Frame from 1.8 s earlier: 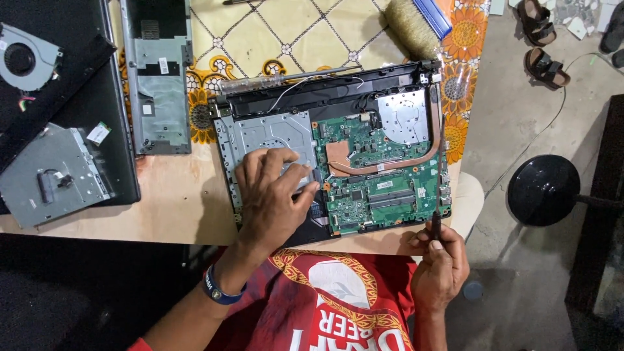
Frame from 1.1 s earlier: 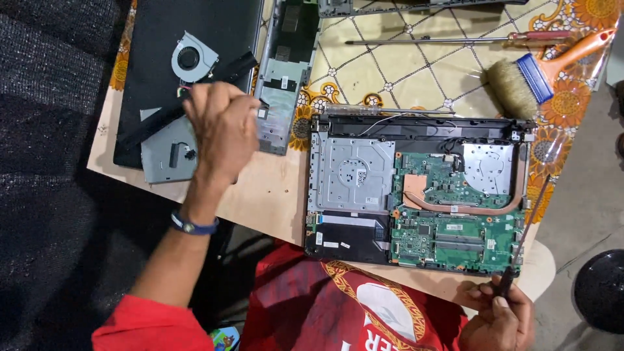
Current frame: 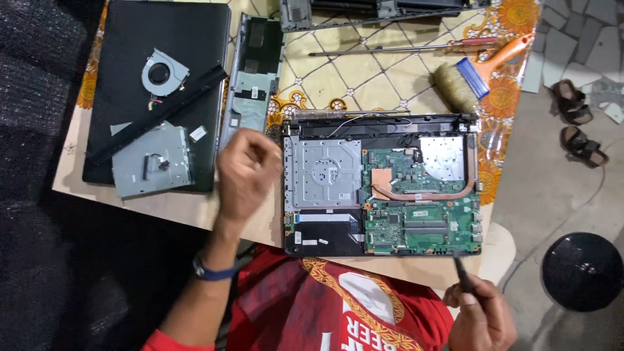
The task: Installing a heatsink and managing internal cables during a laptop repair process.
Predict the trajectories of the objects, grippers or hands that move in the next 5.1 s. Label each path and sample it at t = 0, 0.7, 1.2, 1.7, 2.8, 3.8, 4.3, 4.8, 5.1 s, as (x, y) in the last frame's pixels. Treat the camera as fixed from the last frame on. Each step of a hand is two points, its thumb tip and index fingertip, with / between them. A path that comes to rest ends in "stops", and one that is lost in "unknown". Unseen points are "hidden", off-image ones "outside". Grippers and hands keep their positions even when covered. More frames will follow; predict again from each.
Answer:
black screwdriver with blue cap: (460, 268) (521, 341) outside outside (587, 350) (573, 316) (565, 343) (553, 340) (549, 338)
left hand: (280, 150)/(275, 149) (394, 217)/(388, 228) (420, 236)/(422, 230) (417, 249)/(434, 226) (420, 261)/(443, 240) (416, 258)/(441, 246) (430, 253)/(456, 247) (430, 252)/(451, 244) (428, 251)/(452, 240)
right hand: (463, 295)/(469, 282) outside outside outside outside outside/(612, 322) outside outside outside

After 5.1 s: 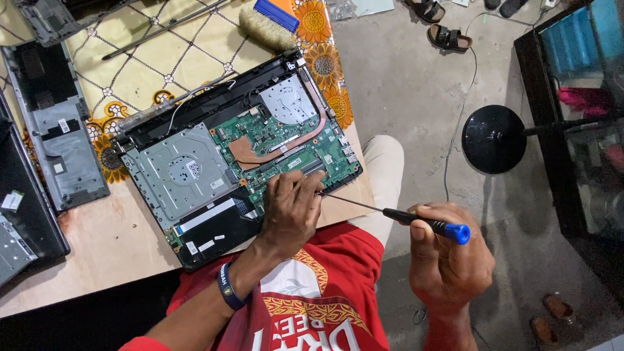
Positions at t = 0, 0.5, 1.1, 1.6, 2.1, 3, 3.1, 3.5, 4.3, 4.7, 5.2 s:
black screwdriver with blue cap: (398, 215) (395, 217) (392, 215) (385, 211) (387, 210) (399, 224) stops
right hand: (420, 227)/(424, 215) (413, 228)/(419, 216) (410, 226)/(416, 213) (399, 224)/(402, 210) (404, 223)/(408, 210) (420, 241)/(422, 225) (421, 242)/(424, 225) (423, 240)/(423, 225) stops

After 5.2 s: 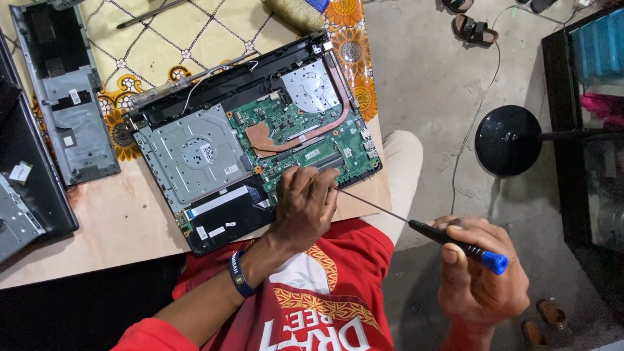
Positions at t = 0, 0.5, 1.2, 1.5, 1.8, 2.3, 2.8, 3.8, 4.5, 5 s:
black screwdriver with blue cap: (426, 230) (429, 229) (434, 228) (435, 229) (434, 228) (431, 226) (430, 226) (426, 228) (409, 216) (409, 218)
left hand: (333, 189)/(336, 171) (327, 192)/(337, 171) (332, 191)/(338, 171) (332, 191)/(338, 172) (331, 192)/(338, 171) (331, 191)/(338, 170) (331, 189)/(338, 170) (331, 191)/(339, 162) (331, 194)/(338, 165) (393, 208)/(400, 206)
right hand: (452, 247)/(453, 232) (456, 246)/(458, 232) (459, 244)/(461, 230) (461, 246)/(463, 232) (460, 244)/(461, 230) (458, 241)/(462, 228) (458, 242)/(456, 228) (450, 248)/(454, 230) (419, 228)/(422, 211) (398, 227)/(419, 211)

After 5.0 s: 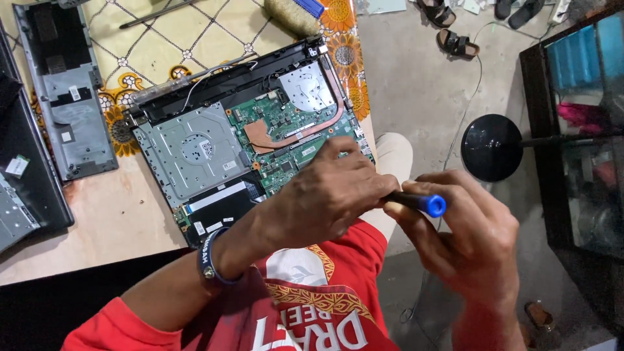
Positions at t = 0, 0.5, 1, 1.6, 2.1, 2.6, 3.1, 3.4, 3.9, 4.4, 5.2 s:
black screwdriver with blue cap: (402, 199) (409, 210) (398, 204) (382, 179) (390, 186) (386, 184) (386, 181) (407, 187) (400, 187) (400, 185) (404, 191)
left hand: (387, 191)/(393, 188) (392, 208)/(397, 206) (372, 208)/(397, 207) (378, 194)/(383, 181) (382, 200)/(395, 180) (378, 199)/(399, 168) (376, 194)/(387, 178) (377, 194)/(402, 203) (395, 195)/(382, 194) (396, 207)/(399, 186) (378, 200)/(378, 201)
right hand: (392, 206)/(411, 191) (390, 209)/(435, 220) (361, 206)/(440, 230) (372, 212)/(403, 144) (388, 215)/(404, 154) (374, 217)/(395, 151) (381, 221)/(395, 150) (358, 190)/(445, 212) (368, 187)/(446, 215) (385, 193)/(426, 197) (376, 191)/(458, 224)

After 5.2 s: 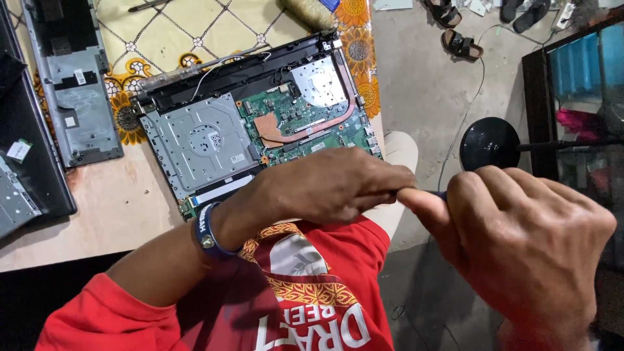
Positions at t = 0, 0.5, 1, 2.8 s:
black screwdriver with blue cap: (421, 192) (407, 193) (394, 198) hidden
left hand: (393, 200)/(393, 201) (390, 213)/(419, 199) (305, 129)/(322, 118) (68, 163)/(64, 157)
right hand: (393, 191)/(476, 227) (412, 199)/(452, 203) (403, 201)/(450, 214) unknown

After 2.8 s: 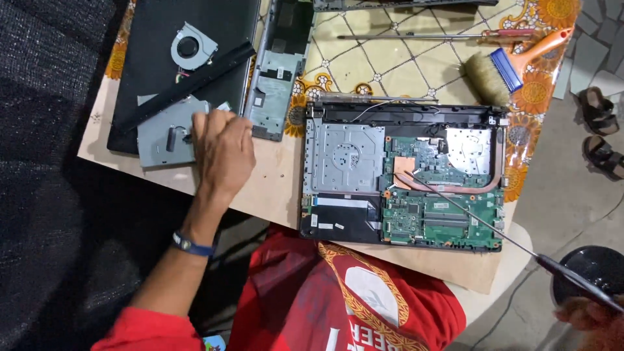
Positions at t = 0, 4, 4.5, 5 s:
left hand: (249, 133)/(249, 128) (337, 197)/(343, 197) (332, 200)/(343, 196) (331, 205)/(339, 196)

